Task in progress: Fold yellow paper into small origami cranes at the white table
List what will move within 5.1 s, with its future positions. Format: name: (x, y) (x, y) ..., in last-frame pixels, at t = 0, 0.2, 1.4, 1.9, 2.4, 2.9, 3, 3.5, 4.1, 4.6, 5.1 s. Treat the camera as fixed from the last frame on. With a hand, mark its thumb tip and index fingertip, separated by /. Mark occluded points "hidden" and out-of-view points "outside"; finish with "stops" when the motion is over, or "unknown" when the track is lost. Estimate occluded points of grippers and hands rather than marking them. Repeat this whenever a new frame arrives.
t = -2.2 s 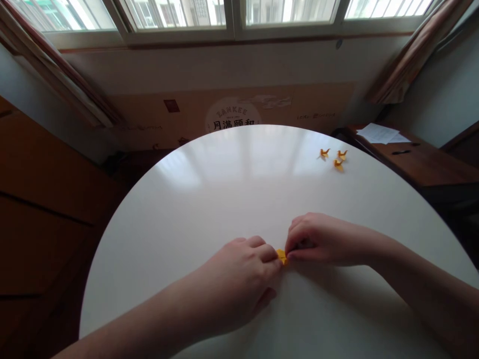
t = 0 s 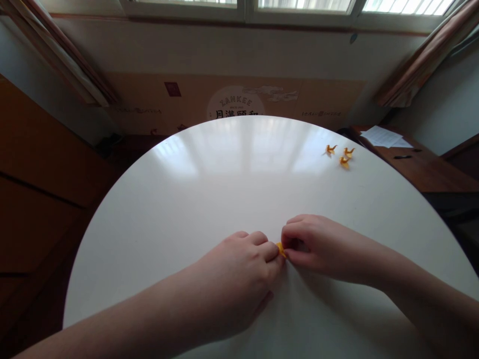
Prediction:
yellow folded origami paper: (281, 249) (281, 249) (285, 251) (285, 252) (284, 251) (284, 250) (285, 251) (284, 251) (276, 253) (295, 215) (302, 215)
left hand: (274, 294)/(288, 271) (272, 294)/(288, 273) (271, 296)/(287, 273) (273, 299)/(289, 272) (273, 301)/(289, 272) (274, 299)/(290, 270) (273, 300)/(289, 271) (272, 292)/(288, 276) (257, 215)/(259, 219) (283, 213)/(281, 219) (307, 216)/(293, 227)
right hand: (291, 253)/(295, 260) (290, 253)/(295, 260) (300, 248)/(310, 251) (304, 255)/(302, 254) (297, 252)/(299, 256) (298, 249)/(299, 256) (298, 247)/(296, 253) (295, 254)/(285, 251) (291, 251)/(285, 253) (294, 229)/(284, 224) (301, 225)/(293, 226)

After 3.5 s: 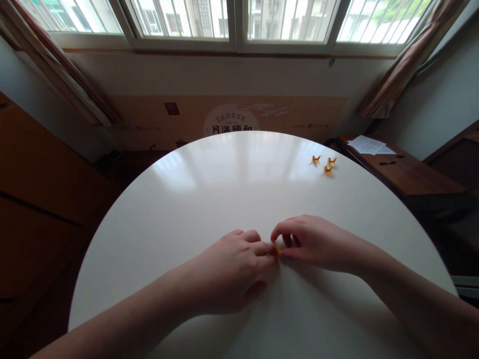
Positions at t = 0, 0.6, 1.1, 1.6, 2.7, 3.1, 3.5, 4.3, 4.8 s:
yellow folded origami paper: (276, 251) (269, 253) (280, 215) (285, 215) (278, 225) (279, 227) (277, 226) (282, 221) (299, 201)
left hand: (265, 288)/(280, 274) (251, 219)/(253, 223) (269, 214)/(270, 221) (288, 215)/(279, 226) (276, 227)/(269, 229) (277, 231)/(270, 232) (269, 235)/(269, 232) (276, 234)/(271, 233) (276, 229)/(274, 227)
right hand: (286, 253)/(277, 252) (282, 251)/(277, 253) (279, 227)/(273, 224) (285, 223)/(279, 225) (272, 225)/(274, 235) (272, 228)/(275, 237) (271, 232)/(275, 239) (279, 226)/(278, 234) (295, 200)/(296, 211)

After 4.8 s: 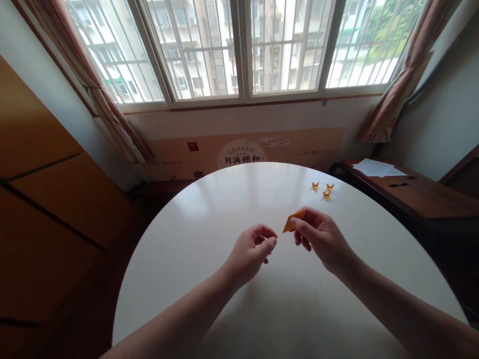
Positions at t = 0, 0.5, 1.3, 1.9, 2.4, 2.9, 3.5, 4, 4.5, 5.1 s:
yellow folded origami paper: (293, 220) (276, 229) (275, 227) (272, 230) (274, 231) (276, 234) (276, 239) (277, 233) (277, 235) (274, 236)
left hand: (277, 243)/(277, 243) (281, 239)/(276, 249) (279, 237)/(278, 248) (272, 235)/(268, 233) (273, 236)/(276, 231) (277, 238)/(282, 239) (277, 239)/(281, 245) (268, 227)/(269, 239) (276, 234)/(274, 241) (273, 235)/(273, 241)
right hand: (290, 219)/(292, 228) (274, 239)/(274, 240) (276, 235)/(276, 239) (272, 240)/(271, 241) (273, 238)/(270, 243) (276, 236)/(275, 249) (277, 235)/(273, 250) (278, 231)/(272, 244) (278, 234)/(272, 244) (277, 235)/(276, 242)

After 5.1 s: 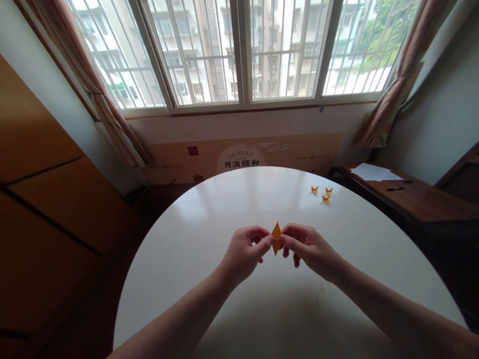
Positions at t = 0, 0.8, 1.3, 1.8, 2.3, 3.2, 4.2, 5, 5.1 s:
yellow folded origami paper: (276, 238) (272, 237) (279, 237) (276, 237) (278, 237) (286, 238) (278, 242) stops
left hand: (275, 238)/(275, 244) (278, 239)/(276, 244) (278, 236)/(277, 244) (279, 237)/(274, 244) (279, 241)/(277, 240) (275, 236)/(277, 246) (267, 232)/(270, 242) (265, 234)/(268, 246) (266, 236)/(267, 248)
right hand: (279, 237)/(278, 245) (279, 240)/(277, 243) (280, 237)/(284, 243) (277, 240)/(280, 245) (278, 244)/(279, 247) (293, 237)/(294, 244) (291, 251)/(281, 251) (280, 243)/(278, 252) (281, 245)/(277, 252)

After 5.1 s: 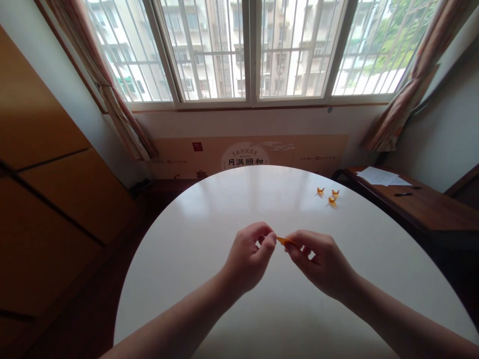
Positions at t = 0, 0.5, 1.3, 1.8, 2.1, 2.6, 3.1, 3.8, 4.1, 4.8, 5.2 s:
left hand: (274, 236)/(274, 248) (275, 239)/(274, 251) (273, 239)/(273, 252) (273, 239)/(273, 252) (267, 231)/(267, 245) (274, 244)/(276, 255) (276, 238)/(278, 246) (276, 245)/(275, 248) (274, 241)/(272, 244) (270, 248)/(268, 251) (275, 235)/(272, 244)
right hand: (288, 245)/(284, 252) (285, 247)/(282, 255) (286, 248)/(280, 252) (282, 245)/(281, 256) (284, 243)/(284, 255) (284, 247)/(283, 258) (286, 245)/(288, 257) (285, 247)/(286, 259) (290, 242)/(290, 252) (285, 249)/(289, 261) (288, 237)/(283, 228)

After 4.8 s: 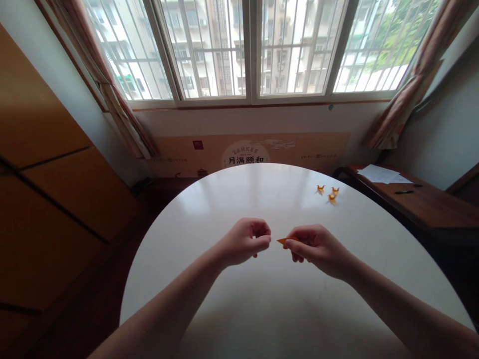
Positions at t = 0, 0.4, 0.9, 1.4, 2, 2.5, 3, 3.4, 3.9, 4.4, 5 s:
yellow folded origami paper: (285, 241) (288, 228) (288, 234) (280, 232) (280, 244) (280, 235) (281, 237) (281, 240) (279, 231) (281, 228) (278, 232)
left hand: (269, 243)/(267, 245) (274, 230)/(271, 238) (286, 232)/(284, 243) (278, 231)/(274, 236) (279, 234)/(275, 238) (278, 239)/(278, 243) (282, 241)/(280, 243) (280, 247)/(279, 246) (280, 234)/(273, 240) (283, 236)/(280, 240) (277, 229)/(273, 233)
right hand: (284, 243)/(287, 255) (287, 232)/(282, 224) (293, 233)/(296, 241) (299, 240)/(289, 241) (278, 244)/(280, 251) (281, 237)/(282, 243) (282, 239)/(288, 246) (281, 245)/(283, 248) (282, 239)/(279, 235) (283, 234)/(283, 238) (280, 237)/(278, 241)

